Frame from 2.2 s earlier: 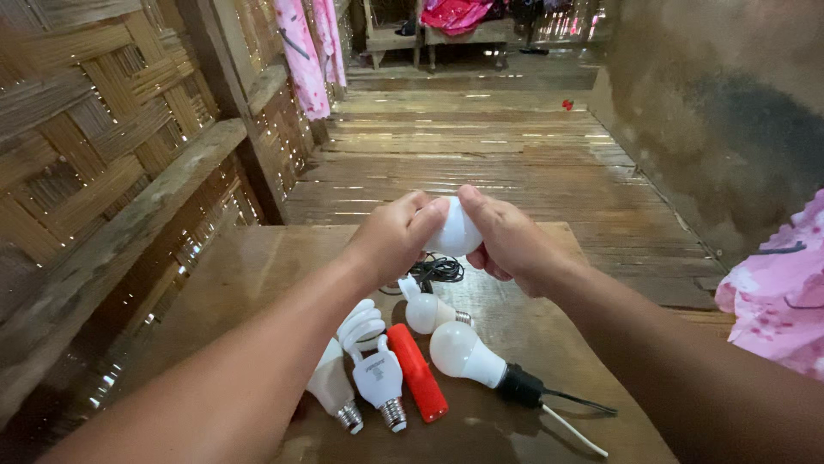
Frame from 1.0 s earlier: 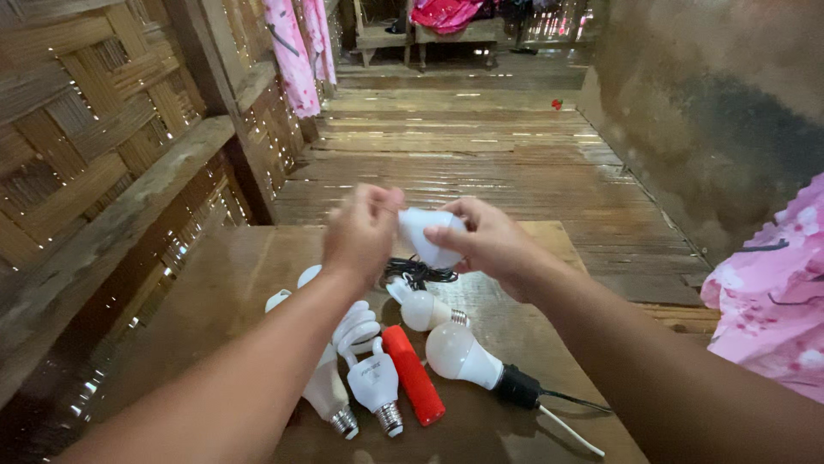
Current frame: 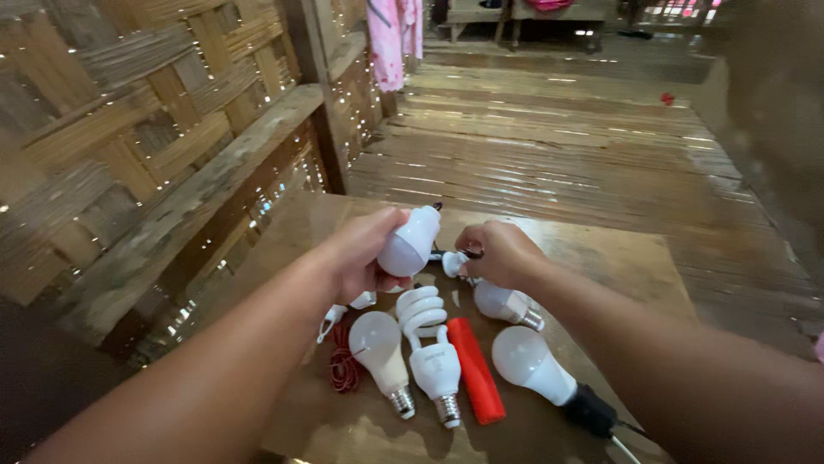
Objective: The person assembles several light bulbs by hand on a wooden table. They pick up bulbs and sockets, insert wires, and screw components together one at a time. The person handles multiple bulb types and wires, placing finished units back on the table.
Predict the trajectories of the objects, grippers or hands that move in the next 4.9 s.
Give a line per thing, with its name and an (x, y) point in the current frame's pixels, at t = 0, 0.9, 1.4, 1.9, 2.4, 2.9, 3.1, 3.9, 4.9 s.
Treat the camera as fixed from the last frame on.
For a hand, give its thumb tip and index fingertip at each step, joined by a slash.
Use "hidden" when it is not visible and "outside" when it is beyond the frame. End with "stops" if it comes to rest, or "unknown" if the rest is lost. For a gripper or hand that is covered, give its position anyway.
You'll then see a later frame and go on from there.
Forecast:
white bulb cap with hanging loop: (455, 263) (472, 239) (492, 233) (479, 259) (477, 261) (472, 262) (476, 263) (468, 269) (456, 253)
left hand: (407, 213)/(425, 237) (389, 204)/(412, 242) (397, 205)/(418, 243) (409, 209)/(427, 234) (404, 211)/(422, 236) (399, 211)/(416, 238) (398, 213)/(413, 240) (403, 224)/(421, 248) (397, 223)/(417, 248)
right hand: (463, 274)/(461, 248) (475, 252)/(473, 231) (498, 252)/(488, 225) (500, 266)/(500, 251) (499, 266)/(495, 253) (493, 270)/(491, 256) (516, 246)/(501, 242) (494, 273)/(486, 269) (485, 250)/(475, 247)

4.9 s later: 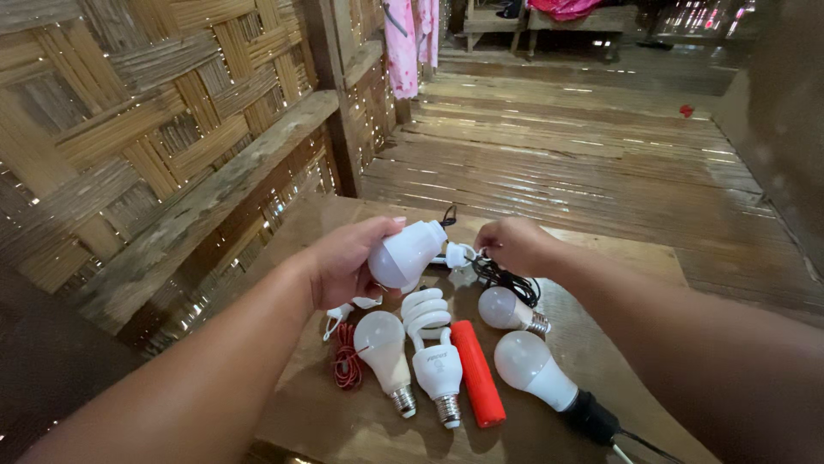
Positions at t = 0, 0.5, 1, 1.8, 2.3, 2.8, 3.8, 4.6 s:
white LED bulb with black cord: (406, 254) (406, 249) (407, 250) (408, 254) (403, 254) (390, 251) (367, 234) (365, 226)
white bulb cap with hanging loop: (458, 255) (479, 251) (481, 250) (462, 267) (463, 269) (456, 237) (471, 216) (461, 216)
left hand: (399, 223)/(418, 248) (399, 219)/(419, 246) (401, 217)/(421, 244) (402, 222)/(421, 245) (395, 224)/(412, 251) (383, 220)/(401, 247) (362, 205)/(376, 220) (357, 194)/(367, 208)
right hand: (489, 253)/(479, 251) (501, 242)/(500, 244) (484, 267)/(486, 247) (476, 263)/(485, 255) (462, 284)/(470, 257) (457, 253)/(449, 228) (466, 233)/(472, 199) (452, 237)/(459, 201)

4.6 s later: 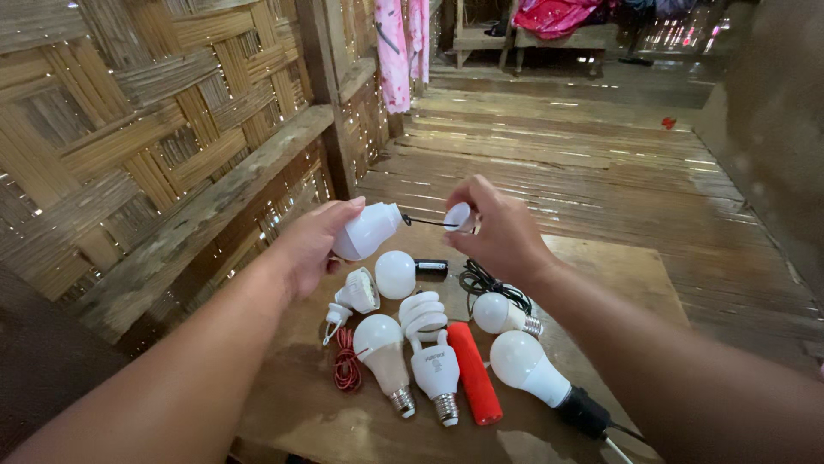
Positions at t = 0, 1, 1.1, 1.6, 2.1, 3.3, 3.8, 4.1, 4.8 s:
white LED bulb with black cord: (366, 231) (392, 235) (394, 237) (411, 222) (427, 221) (424, 213) (416, 198) (424, 204) (430, 207)
white bulb cap with hanging loop: (458, 219) (433, 227) (435, 229) (447, 227) (463, 223) (459, 215) (453, 196) (461, 208) (468, 211)
left hand: (358, 200)/(367, 213) (388, 206)/(399, 217) (392, 209)/(404, 219) (417, 204)/(413, 201) (428, 209)/(418, 199) (431, 212)/(423, 190) (423, 198)/(416, 171) (430, 213)/(418, 183) (440, 216)/(428, 186)
right hand: (450, 239)/(456, 205) (432, 247)/(434, 217) (432, 246)/(434, 219) (444, 227)/(450, 215) (464, 201)/(462, 206) (447, 227)/(453, 233) (449, 217)/(452, 189) (452, 211)/(455, 217) (463, 206)/(461, 211)

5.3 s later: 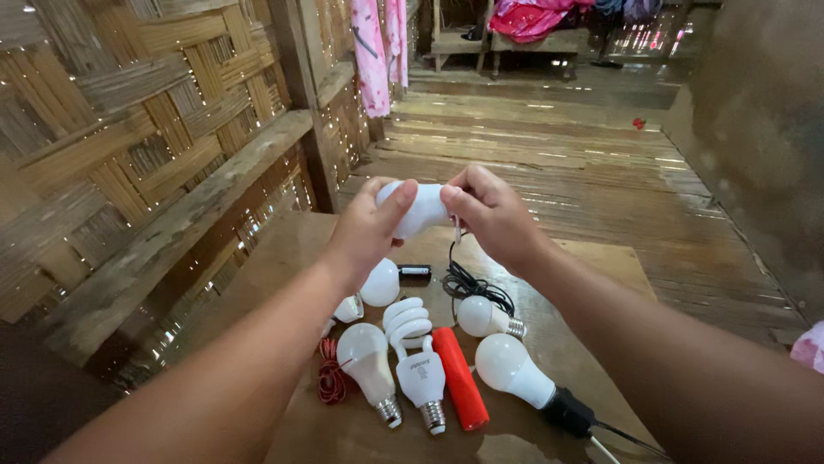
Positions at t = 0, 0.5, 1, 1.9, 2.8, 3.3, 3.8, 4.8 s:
white LED bulb with black cord: (413, 208) (412, 203) (432, 229) (528, 281) (540, 301) (530, 304) stops
white bulb cap with hanging loop: (449, 206) (455, 204) (466, 223) (546, 297) hidden hidden hidden (541, 276)
open white bulb housing with LED board: (349, 309) (349, 309) (349, 309) (349, 309) (349, 309) (349, 309) (349, 309) (334, 299)
left hand: (408, 183)/(410, 191) (425, 204)/(404, 176) (446, 230)/(430, 208) (547, 287)/(513, 251) (542, 307)/(529, 280) (481, 281)/(479, 250) (369, 253)/(363, 236) (326, 317)/(330, 310)
right hand: (445, 189)/(445, 198) (454, 189)/(451, 202) (510, 220)/(506, 221) (552, 306)/(547, 276) (568, 299)/(548, 272) (533, 272)/(532, 256) (435, 265)/(429, 243) (364, 288)/(348, 259)

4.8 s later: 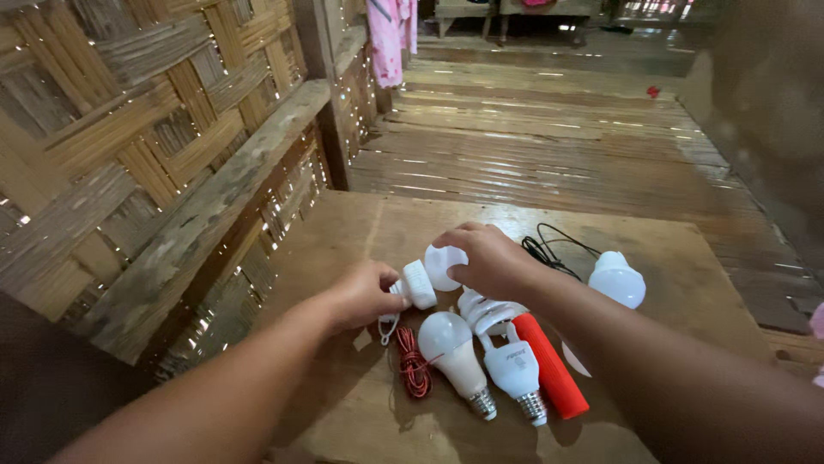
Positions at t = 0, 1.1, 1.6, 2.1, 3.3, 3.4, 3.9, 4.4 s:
white plastic diffuser dome: (445, 266) (464, 198) (480, 188) (448, 213) (522, 204) (529, 202) (570, 197) (552, 194)
black cylindrical battery: (483, 257) (483, 257) (483, 257) (486, 260) (515, 301) stops
left hand: (409, 306)/(407, 298) (445, 203)/(447, 199) (484, 196)/(481, 194) (459, 215)/(450, 222) (548, 214)/(535, 205) (533, 212)/(507, 201) (574, 174)/(579, 188) (541, 154)/(560, 195)
right hand: (456, 276)/(435, 245) (473, 192)/(476, 175) (521, 173)/(499, 192) (492, 267)/(482, 243) (552, 206)/(527, 183) (568, 199)/(543, 188) (602, 216)/(598, 196) (568, 237)/(560, 236)

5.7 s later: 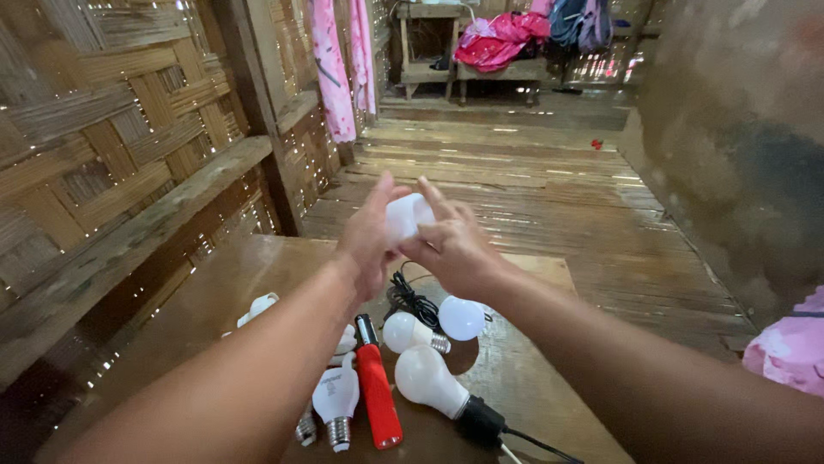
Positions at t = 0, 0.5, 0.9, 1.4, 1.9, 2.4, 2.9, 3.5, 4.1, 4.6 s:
white plastic diffuser dome: (408, 220) (395, 224) (401, 233) (447, 238) (439, 232) (446, 229) (432, 221) (409, 211) (406, 218) (395, 219)
left hand: (383, 183)/(412, 194) (382, 183)/(399, 193) (375, 188)/(398, 201) (443, 248)/(449, 243) (452, 264)/(454, 265) (460, 224)/(462, 253) (467, 267)/(404, 172) (425, 241)/(401, 176) (433, 259)/(409, 182) (422, 257)/(388, 186)
right hand: (400, 251)/(408, 243) (439, 229)/(395, 210) (400, 292)/(386, 259) (454, 191)/(448, 200) (449, 188)/(428, 211) (462, 183)/(441, 212) (450, 182)/(408, 201) (399, 206)/(387, 199) (419, 229)/(403, 205) (453, 196)/(421, 215)

